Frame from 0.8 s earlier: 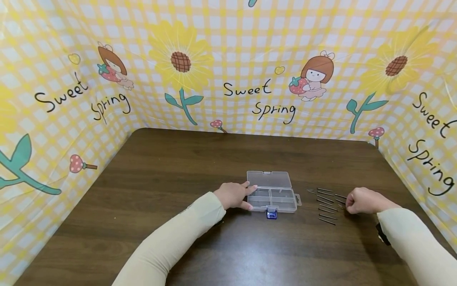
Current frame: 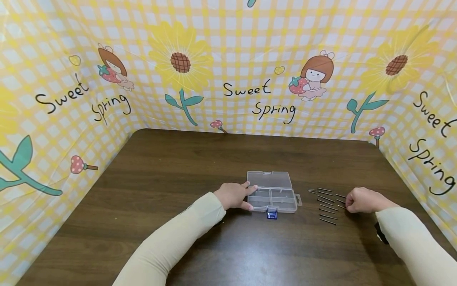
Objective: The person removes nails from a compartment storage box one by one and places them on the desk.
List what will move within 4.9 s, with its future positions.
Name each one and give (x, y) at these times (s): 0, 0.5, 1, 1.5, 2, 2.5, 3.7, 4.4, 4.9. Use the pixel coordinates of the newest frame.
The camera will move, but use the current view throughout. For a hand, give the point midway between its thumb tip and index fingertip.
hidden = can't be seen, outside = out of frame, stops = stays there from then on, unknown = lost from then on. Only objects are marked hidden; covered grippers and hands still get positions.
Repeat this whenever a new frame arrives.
right hand: (340, 208) (334, 204) (318, 197) (292, 194) (266, 192) (255, 201) (254, 205) (255, 203) (258, 197)

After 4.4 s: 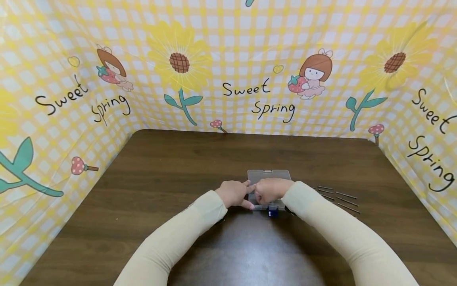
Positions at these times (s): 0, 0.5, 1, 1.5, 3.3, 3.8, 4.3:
long metal nail: hidden (257, 198) (273, 196) (301, 197) (352, 214) (350, 213) hidden
right hand: (255, 202) (258, 196) (275, 194) (302, 195) (352, 216) (349, 214) unknown

